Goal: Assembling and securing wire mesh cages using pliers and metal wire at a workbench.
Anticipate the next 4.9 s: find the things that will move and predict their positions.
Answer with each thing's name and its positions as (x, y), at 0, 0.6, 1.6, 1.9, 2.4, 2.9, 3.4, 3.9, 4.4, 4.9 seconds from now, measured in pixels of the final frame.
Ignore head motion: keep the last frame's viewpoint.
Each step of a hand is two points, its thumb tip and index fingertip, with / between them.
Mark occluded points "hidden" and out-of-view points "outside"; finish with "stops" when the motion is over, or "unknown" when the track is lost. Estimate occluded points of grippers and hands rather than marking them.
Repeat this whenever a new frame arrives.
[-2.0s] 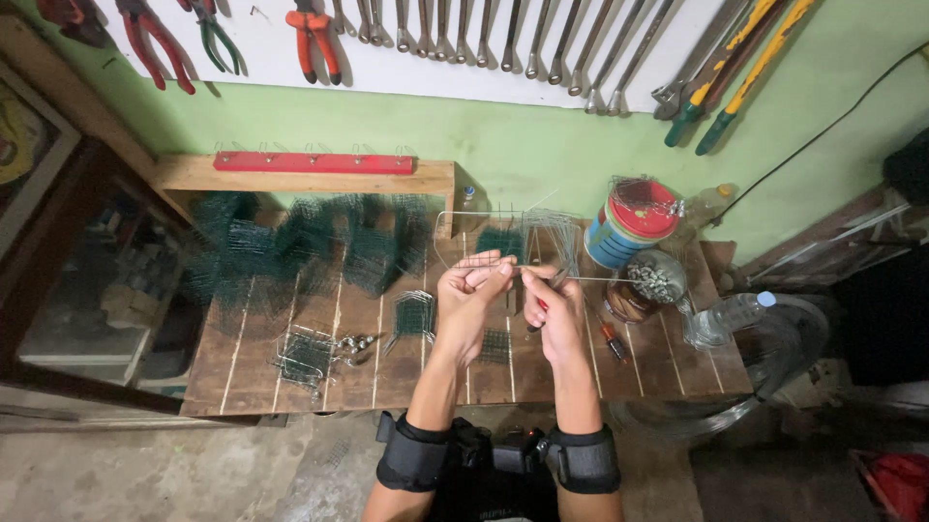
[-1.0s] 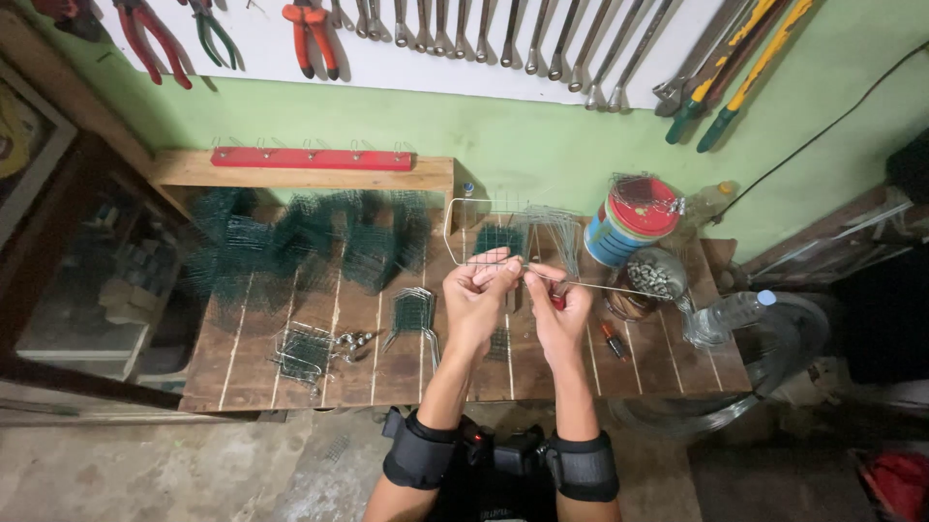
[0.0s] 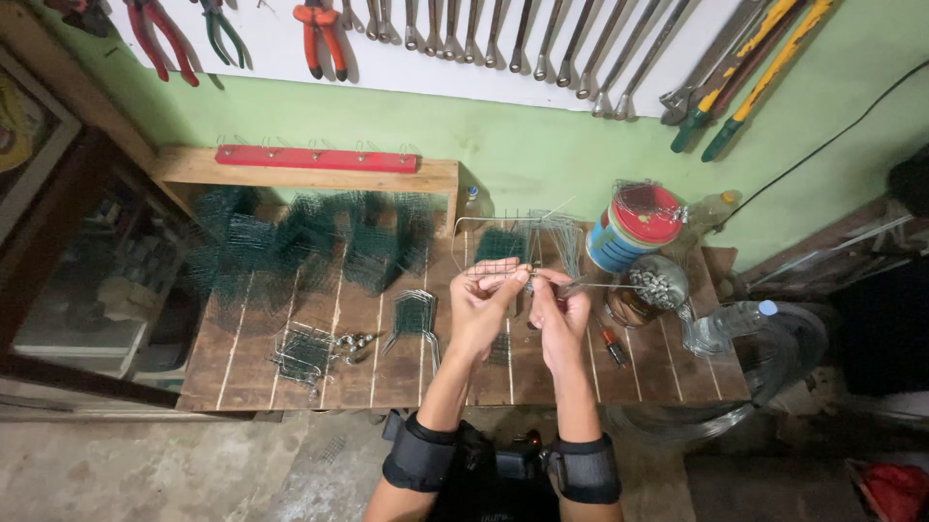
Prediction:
bent wire frame with mesh panel: (505, 249) (512, 255) (522, 267) (524, 261) (501, 257) (517, 264) (520, 265) (510, 258) (492, 259) (484, 263)
red-handled pliers: (560, 293) (565, 295) (574, 295) (578, 297) (549, 296) (568, 305) (568, 307) (557, 300) (537, 297) (530, 296)
left hand: (522, 277)/(518, 262) (527, 283)/(528, 274) (538, 292)/(537, 280) (540, 289)/(536, 278) (517, 283)/(516, 271) (532, 299)/(533, 285) (530, 300)/(532, 288) (528, 290)/(526, 279) (513, 281)/(510, 269) (507, 279)/(505, 269)
right hand: (540, 282)/(537, 273) (543, 283)/(539, 280) (555, 287)/(555, 283) (556, 288)/(553, 285) (540, 304)/(550, 285) (542, 306)/(560, 289) (544, 310)/(560, 290) (535, 295)/(555, 299) (528, 286)/(528, 292) (522, 289)/(517, 303)

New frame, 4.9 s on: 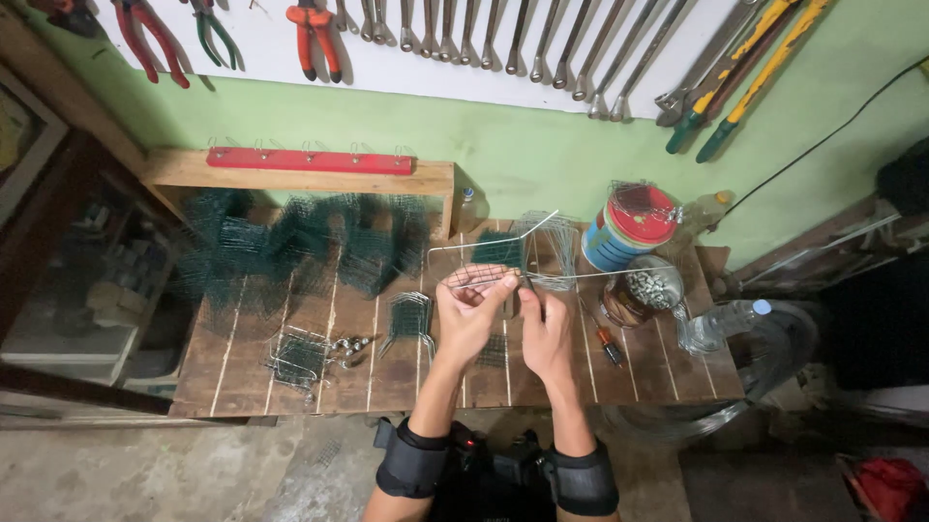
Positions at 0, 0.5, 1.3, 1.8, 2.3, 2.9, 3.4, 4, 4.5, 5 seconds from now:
bent wire frame with mesh panel: (488, 264) (480, 261) (499, 259) (514, 270) (513, 269) (498, 258) (501, 254) (533, 259) (532, 259) (544, 261)
red-handled pliers: (533, 297) (525, 296) (552, 304) (558, 310) (556, 312) (544, 308) (554, 301) (596, 304) (598, 307) (606, 307)
left hand: (510, 281)/(508, 270) (502, 283)/(498, 270) (505, 287)/(499, 257) (517, 301)/(516, 264) (514, 301)/(513, 264) (506, 290)/(499, 255) (516, 287)/(508, 261) (504, 289)/(500, 255) (506, 285)/(506, 273) (509, 283)/(507, 253)
right hand: (525, 290)/(520, 304) (519, 293)/(520, 317) (533, 306)/(539, 281) (535, 321)/(548, 295) (532, 321)/(547, 301) (516, 310)/(542, 284) (536, 293)/(530, 287) (576, 285)/(570, 292) (572, 290)/(569, 297) (585, 288)/(578, 292)

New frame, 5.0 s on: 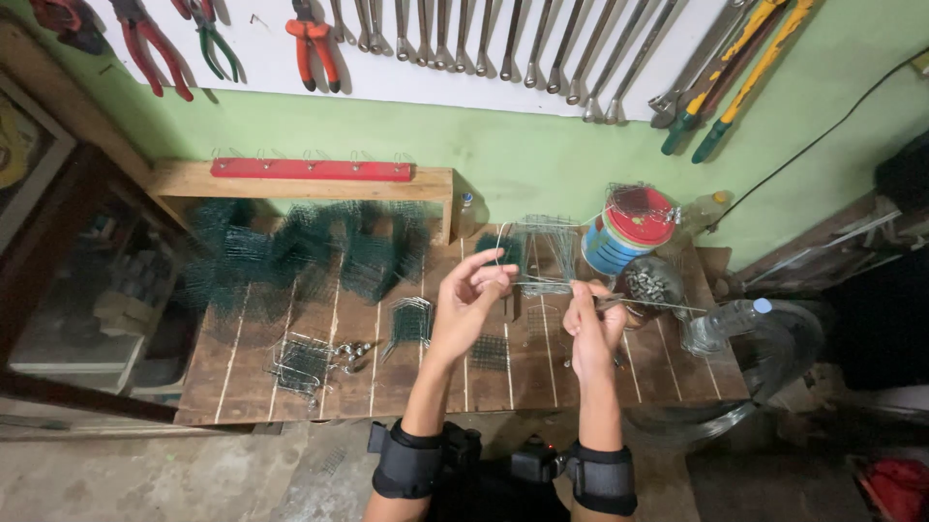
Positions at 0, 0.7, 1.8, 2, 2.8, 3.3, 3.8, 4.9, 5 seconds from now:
bent wire frame with mesh panel: (537, 260) (516, 253) (548, 289) (543, 287) (536, 263) (536, 261) (526, 251) (533, 267) (539, 273)
red-handled pliers: (601, 304) (576, 303) (551, 317) (549, 316) (540, 307) (545, 305) (540, 296) (543, 305) (546, 307)
left hand: (503, 282)/(501, 252) (498, 284)/(502, 261) (513, 306)/(526, 293) (513, 309)/(525, 293) (515, 294)/(522, 275) (522, 294)/(527, 276) (517, 283)/(518, 265) (514, 298)/(521, 275) (519, 302)/(527, 281)
right hand: (579, 286)/(573, 290) (556, 294)/(551, 290) (522, 317)/(540, 297) (520, 317)/(538, 297) (522, 299)/(528, 286) (528, 295)/(535, 283) (522, 291)/(527, 287) (516, 306)/(528, 293) (519, 309)/(539, 294)

